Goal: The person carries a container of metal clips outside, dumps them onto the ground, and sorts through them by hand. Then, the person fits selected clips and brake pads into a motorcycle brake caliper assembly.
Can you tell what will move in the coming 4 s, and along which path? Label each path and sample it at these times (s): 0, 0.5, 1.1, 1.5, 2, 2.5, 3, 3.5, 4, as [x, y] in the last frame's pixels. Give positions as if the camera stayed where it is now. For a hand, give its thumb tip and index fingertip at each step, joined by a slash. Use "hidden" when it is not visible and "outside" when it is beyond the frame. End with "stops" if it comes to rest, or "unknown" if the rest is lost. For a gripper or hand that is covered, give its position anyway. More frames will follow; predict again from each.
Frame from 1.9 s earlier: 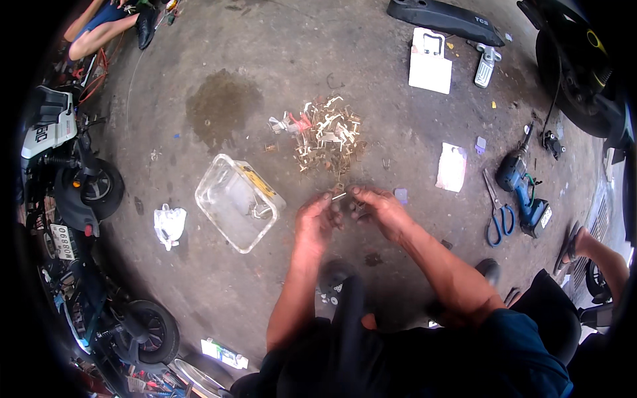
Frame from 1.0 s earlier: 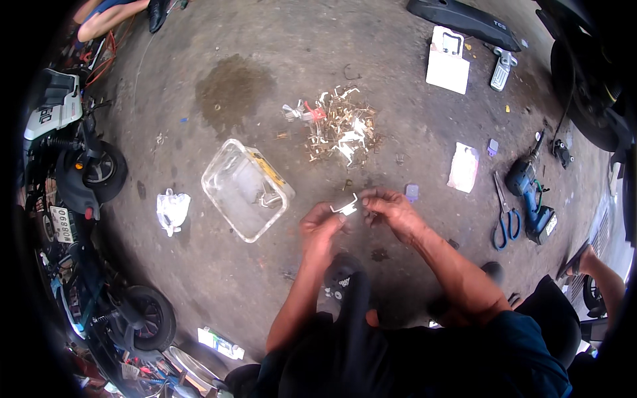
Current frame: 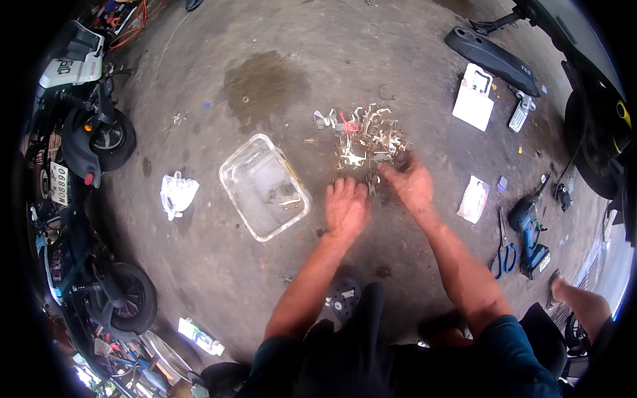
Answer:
pile of metal clips: [370, 141] [379, 141] [377, 146] [379, 153] [380, 150] [385, 155] [390, 156] [392, 148] [391, 149]
small red packet: [348, 125] [348, 125] [348, 125] [348, 125] [348, 125] [349, 127] [350, 129] [335, 141] [335, 141]
left hand: [362, 200]/[361, 190] [363, 217]/[365, 205] [355, 195]/[346, 176] [360, 161]/[346, 154] [347, 179]/[342, 171] [370, 147]/[365, 123] [350, 141]/[346, 128] [374, 167]/[371, 148] [372, 189]/[378, 171]
right hand: [385, 165]/[403, 161] [409, 177]/[420, 168] [399, 173]/[406, 161] [406, 185]/[411, 171] [413, 159]/[424, 153] [419, 180]/[418, 169] [446, 160]/[445, 156] [422, 184]/[430, 166] [446, 178]/[451, 165]

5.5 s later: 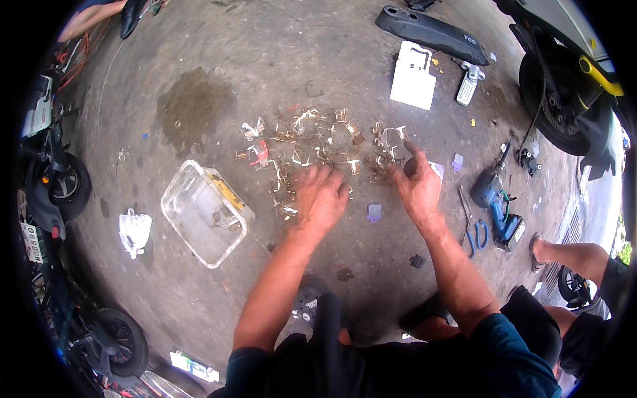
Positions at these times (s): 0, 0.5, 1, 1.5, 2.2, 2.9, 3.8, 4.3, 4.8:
bent metal spring clip: hidden hidden hidden [349, 189] [338, 202] [329, 210] [334, 211] [303, 218] [219, 220]
left hand: [344, 186]/[342, 174] [334, 191]/[331, 181] [325, 197]/[322, 186] [346, 208]/[340, 185] [331, 204]/[327, 193] [318, 211]/[323, 200] [326, 213]/[327, 200] [298, 216]/[291, 199] [201, 219]/[185, 208]
right hand: [392, 170]/[404, 156] [369, 179]/[374, 171] [369, 182]/[366, 181] [373, 182]/[368, 187] [360, 188]/[351, 195] [359, 186]/[343, 190] [362, 189]/[345, 193] [345, 203]/[340, 208] [358, 204]/[359, 187]

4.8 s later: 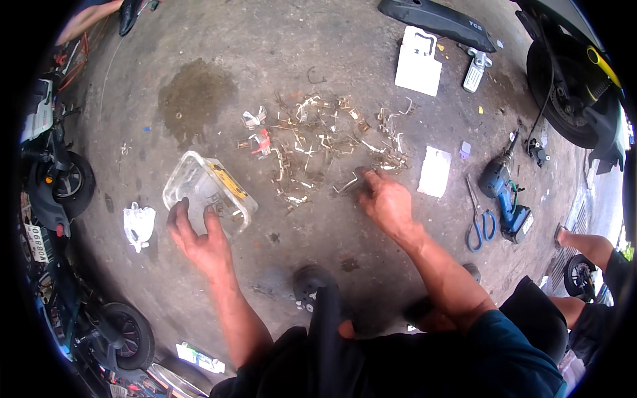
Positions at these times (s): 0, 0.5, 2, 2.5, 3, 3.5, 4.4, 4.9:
left hand: [203, 210]/[188, 199] [342, 209]/[339, 191] [319, 216]/[314, 200] [270, 221]/[246, 205] [231, 208]/[216, 199] [320, 198]/[310, 183] [321, 192]/[313, 182] [321, 193]/[315, 182]
right hand: [363, 192]/[365, 175] [363, 188]/[360, 172] [348, 201]/[345, 192] [374, 156]/[381, 149] [347, 169]/[354, 159] [360, 163]/[361, 157] [345, 116]/[347, 114] [329, 127]/[340, 127]

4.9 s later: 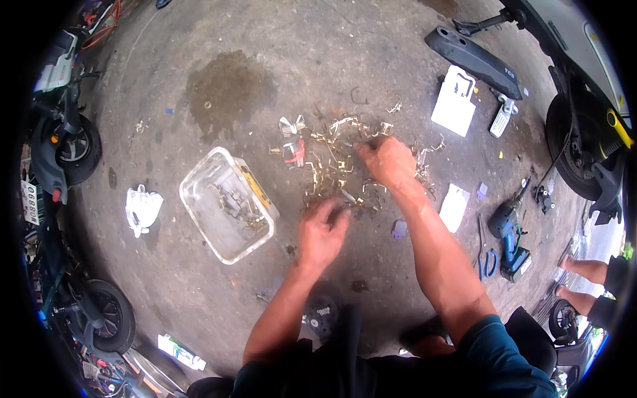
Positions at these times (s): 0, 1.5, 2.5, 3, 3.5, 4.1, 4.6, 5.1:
square metal clip: hidden [384, 178] [374, 210] [361, 210] [357, 212] stops
left hand: [346, 213]/[341, 202] [350, 205]/[347, 183] [343, 214]/[345, 208] [341, 215]/[344, 210] [340, 211]/[345, 206] [346, 210]/[347, 208] [337, 208]/[339, 208] [343, 207]/[348, 210]
right hand: [361, 149]/[370, 150] [385, 177]/[388, 171] [392, 184]/[369, 196] [382, 199]/[366, 196] [373, 207]/[367, 200] [371, 212]/[368, 198] [366, 215]/[363, 201] [362, 215]/[363, 202]

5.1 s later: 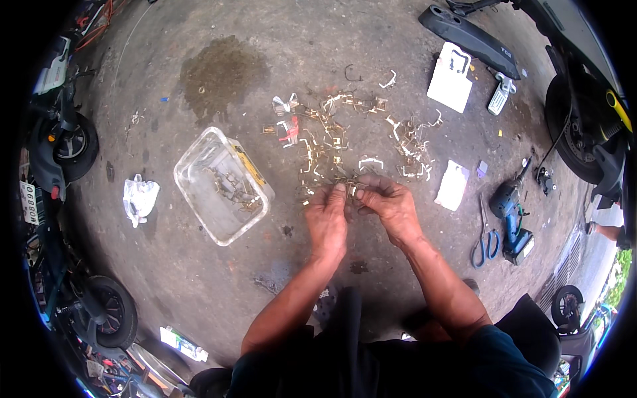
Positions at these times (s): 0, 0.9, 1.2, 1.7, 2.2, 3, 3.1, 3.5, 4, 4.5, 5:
purple brake pad: [399, 207] [399, 207] [401, 207] [391, 213] [388, 210] [391, 209] [389, 209] [406, 214] [414, 212] [434, 217] [505, 232]
square metal clip: [353, 190] [361, 241] [361, 241] hidden hidden hidden hidden hidden hidden hidden hidden
thin metal retaining clip: [345, 185] hidden hidden [371, 207] [370, 199] [376, 206] [373, 207] [386, 210] [395, 206] [412, 209] [490, 221]
left hand: [340, 184]/[345, 188] [333, 192]/[335, 191] [359, 206]/[363, 198] [369, 206]/[369, 203] [363, 199]/[362, 196] [370, 203]/[368, 200] [367, 202]/[367, 200] [381, 205]/[379, 202] [390, 201]/[388, 198] [396, 198]/[389, 193] [470, 169]/[471, 153]
right hand: [360, 192]/[361, 180] [403, 234]/[408, 218] [399, 216]/[403, 198] [393, 217]/[388, 210] [391, 215]/[386, 209] [392, 212]/[387, 207] [392, 212]/[387, 207] [410, 223]/[395, 213] [411, 227]/[404, 212] [435, 224]/[414, 194] [504, 238]/[491, 216]

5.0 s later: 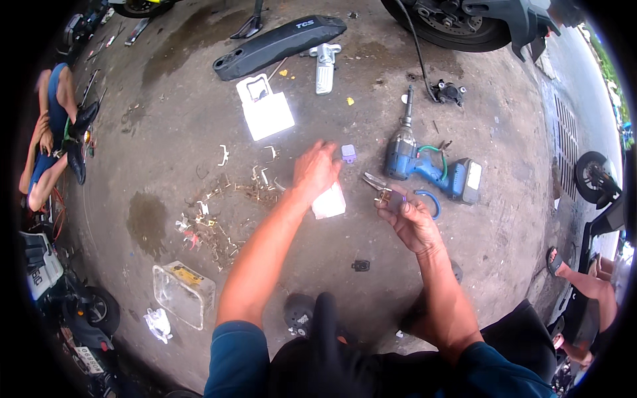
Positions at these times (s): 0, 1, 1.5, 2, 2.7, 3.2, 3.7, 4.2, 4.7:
purple brake pad: [396, 202] [318, 224] [299, 230] [293, 233] [277, 247] [268, 247] [278, 246] [275, 246] [275, 204]
purple brake pad: [348, 152] [277, 226] [273, 232] [275, 232] [263, 245] [260, 249] [267, 249] [265, 247] [263, 200]
thin metal retaining clip: [382, 198] [325, 222] hidden hidden hidden hidden [282, 244] [281, 242] [279, 198]
left hand: [340, 162]/[333, 146] [279, 230]/[283, 224] [275, 240]/[275, 227] [278, 240]/[278, 228] [279, 256]/[273, 237] [264, 251]/[266, 243] [283, 252]/[278, 240] [278, 252]/[276, 241] [266, 211]/[272, 197]
right hand: [404, 206]/[389, 187] [312, 244]/[317, 209] [292, 247]/[299, 213] [288, 251]/[294, 216] [282, 258]/[277, 225] [275, 259]/[268, 231] [286, 253]/[283, 238] [283, 253]/[283, 239] [281, 211]/[289, 194]

